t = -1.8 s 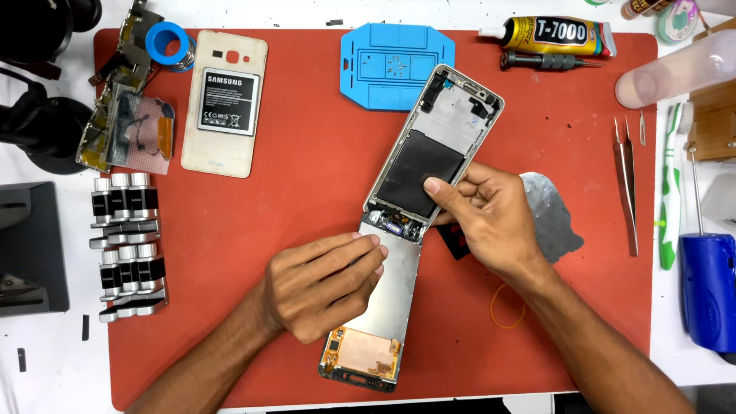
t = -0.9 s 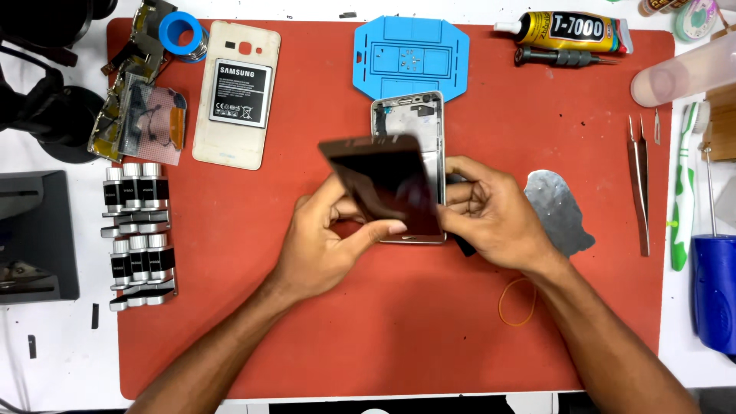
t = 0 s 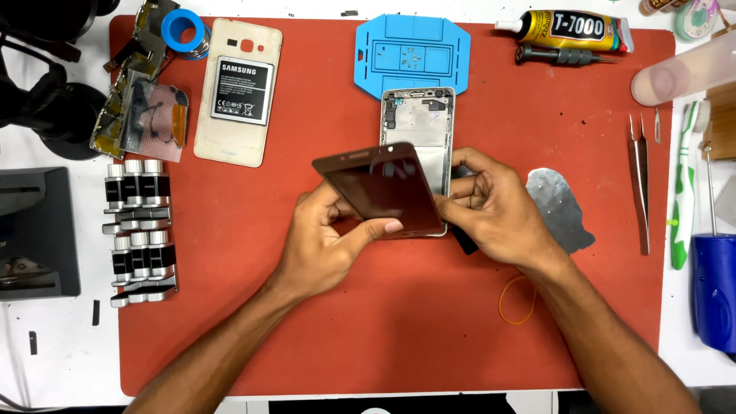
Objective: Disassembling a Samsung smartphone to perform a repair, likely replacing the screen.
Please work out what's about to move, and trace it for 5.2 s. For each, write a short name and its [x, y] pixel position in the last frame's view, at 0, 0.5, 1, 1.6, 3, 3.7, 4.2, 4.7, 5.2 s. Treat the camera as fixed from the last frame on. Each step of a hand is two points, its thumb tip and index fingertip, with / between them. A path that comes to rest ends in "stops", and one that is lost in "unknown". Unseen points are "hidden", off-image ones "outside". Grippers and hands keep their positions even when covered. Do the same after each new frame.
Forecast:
silver smartphone chassis: [419, 159] [426, 153] [428, 154] [430, 150] [482, 143] [484, 152] [482, 154] [481, 148] [486, 137]
smartphone display panel: [382, 190] [405, 301] [416, 311] [419, 308] [425, 291] [430, 294] stops
left hand: [393, 217]/[380, 202] [397, 254]/[388, 270] [387, 274]/[374, 299] [384, 285]/[378, 315] [402, 281]/[397, 292] [408, 280]/[395, 300] [412, 275]/[401, 292] [411, 274]/[400, 290] [413, 280]/[402, 294]
right hand: [433, 205]/[426, 173] [435, 194]/[433, 168] [434, 190]/[439, 172] [436, 189]/[439, 169] [452, 188]/[477, 153] [419, 212]/[459, 165] [416, 203]/[454, 176] [416, 197]/[455, 173] [419, 185]/[455, 159]

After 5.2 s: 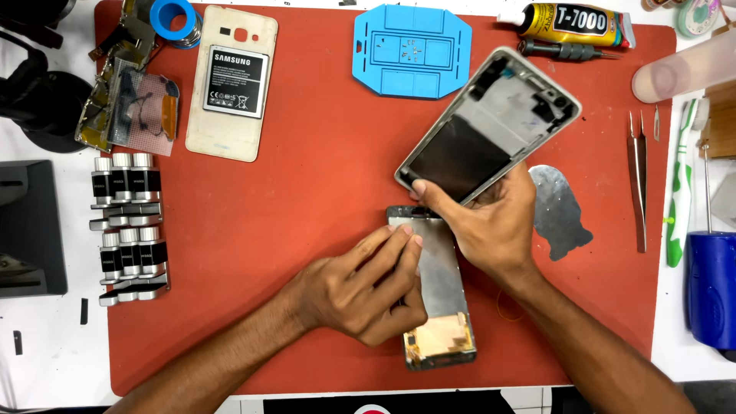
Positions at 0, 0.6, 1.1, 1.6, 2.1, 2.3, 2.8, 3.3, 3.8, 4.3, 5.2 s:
silver smartphone chassis: [488, 131] [510, 119] [524, 110] [516, 110] [511, 118] [511, 118] [508, 115] [497, 122] [488, 126] [470, 119] [440, 134]
smartphone display panel: [434, 287] [430, 286] [418, 292] [395, 252] [372, 222] [372, 219] [383, 210] [345, 143] [308, 128] [309, 122] [314, 120]
left hand: [413, 277]/[401, 292] [409, 284]/[394, 295] [389, 285]/[380, 304] [378, 257]/[370, 269] [353, 221]/[353, 232] [348, 219]/[357, 222] [335, 187]/[345, 193] [308, 177]/[292, 118] [324, 173]/[351, 172] [325, 154]/[308, 147] [360, 175]/[278, 111]
right hand: [418, 180]/[455, 154] [429, 168]/[441, 164] [445, 160]/[485, 132] [449, 164]/[479, 140] [449, 170]/[489, 136] [451, 170]/[492, 136] [452, 170]/[496, 121] [443, 178]/[490, 126] [434, 193]/[479, 138] [443, 174]/[472, 126] [435, 178]/[453, 125]

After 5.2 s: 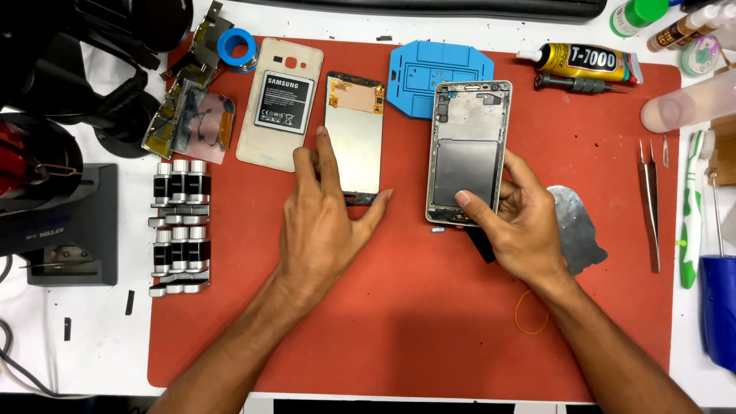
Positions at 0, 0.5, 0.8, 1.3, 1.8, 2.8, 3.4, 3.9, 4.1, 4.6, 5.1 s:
smartphone display panel: [353, 138] [348, 144] [348, 144] [348, 145] [368, 155] [460, 226] [458, 230] [474, 236] [478, 239] [475, 239] [429, 191]
left hand: [390, 189]/[322, 129] [376, 189]/[314, 138] [374, 188]/[312, 138] [339, 163]/[324, 149] [341, 186]/[336, 177] [424, 250]/[414, 239] [422, 254]/[410, 251] [423, 256]/[421, 255] [424, 259]/[425, 257] [432, 264]/[428, 261] [403, 227]/[390, 214]
right hand: [461, 194]/[478, 146] [463, 195]/[479, 148] [462, 196]/[476, 150] [471, 190]/[494, 141] [485, 196]/[506, 160] [478, 231]/[540, 208] [477, 228]/[527, 209] [489, 234]/[547, 221] [492, 228]/[547, 224] [484, 233]/[530, 217] [483, 205]/[518, 162]

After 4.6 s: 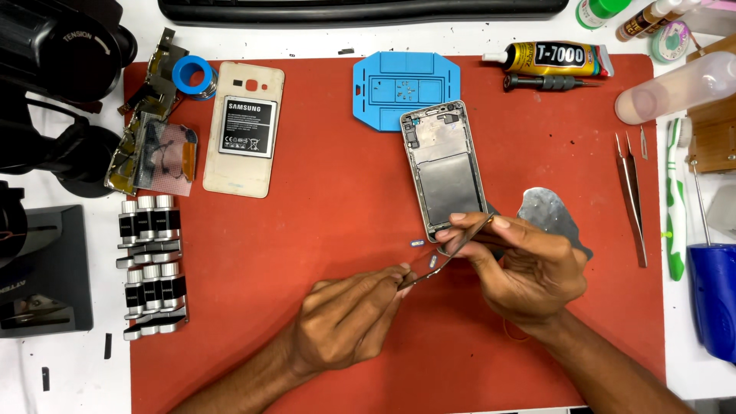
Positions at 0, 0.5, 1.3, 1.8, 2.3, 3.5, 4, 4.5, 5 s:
silver smartphone chassis: [444, 170] [444, 170] [445, 177] [412, 236] [398, 262] [404, 265] stops
smartphone display panel: [442, 260] [392, 211] [320, 165] stops
left hand: [404, 285]/[400, 283] [374, 247]/[359, 235] [314, 187]/[288, 189] [387, 269]/[385, 228] [385, 283]/[386, 276] [374, 275]/[373, 288] [368, 260]/[376, 275] [374, 258]/[376, 278] [378, 266]/[382, 264]
right hand: [458, 245]/[500, 229] [454, 218]/[484, 172] [461, 192]/[479, 149] [436, 251]/[443, 197] [443, 246]/[432, 243] [444, 253]/[438, 256] [447, 258]/[435, 240] [440, 263]/[446, 232] [437, 260]/[440, 230]

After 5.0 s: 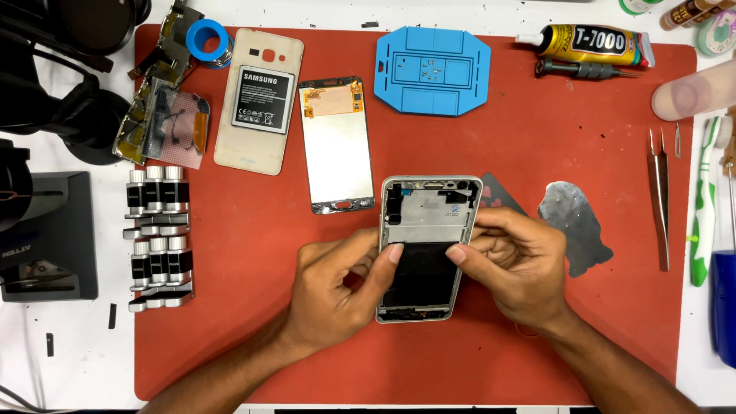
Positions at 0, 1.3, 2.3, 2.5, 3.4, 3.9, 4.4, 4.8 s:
silver smartphone chassis: [425, 248] [419, 257] [417, 260] [416, 259] [409, 272] [425, 263] stops
left hand: [395, 251]/[399, 250] [390, 251]/[388, 272] [385, 245]/[346, 285] [384, 246]/[346, 284] [360, 216]/[381, 211] [364, 225]/[385, 219] [359, 224]/[383, 225] [357, 221]/[380, 234]
right hand: [454, 249]/[459, 219] [471, 229]/[452, 228] [468, 231]/[452, 233] [468, 235]/[456, 236] [452, 247]/[444, 248] [474, 241]/[457, 236] stops

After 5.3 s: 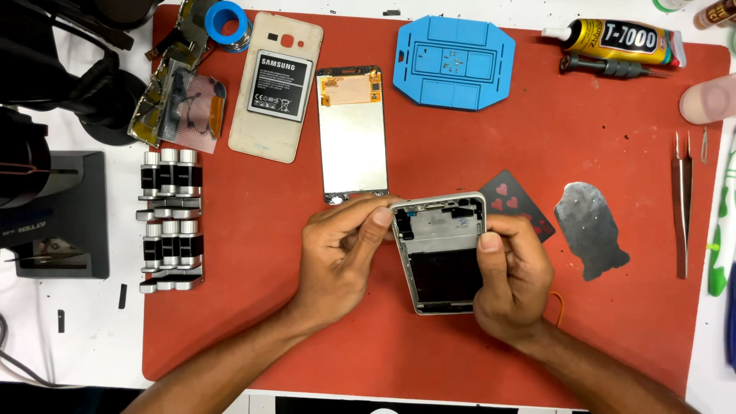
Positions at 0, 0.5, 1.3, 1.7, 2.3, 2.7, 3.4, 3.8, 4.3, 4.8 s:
silver smartphone chassis: [443, 253] [443, 254] [433, 252] [414, 252] [412, 259] [400, 255] [419, 255] [419, 257] [402, 255] [434, 261]
left hand: [385, 213]/[410, 208] [395, 221]/[404, 230] [386, 218]/[400, 217] [383, 216]/[396, 205] [394, 218]/[407, 207] [436, 257]/[409, 193] [415, 247]/[416, 208] [417, 254]/[418, 212] [436, 278]/[418, 197] [441, 323]/[445, 204]
right hand: [491, 239]/[476, 234] [494, 246]/[483, 241] [485, 235]/[476, 219] [480, 233]/[461, 220] [474, 228]/[444, 235] [455, 232]/[434, 226] [453, 228]/[433, 229] [453, 229]/[433, 232] [453, 227]/[434, 223] [488, 219]/[479, 223]

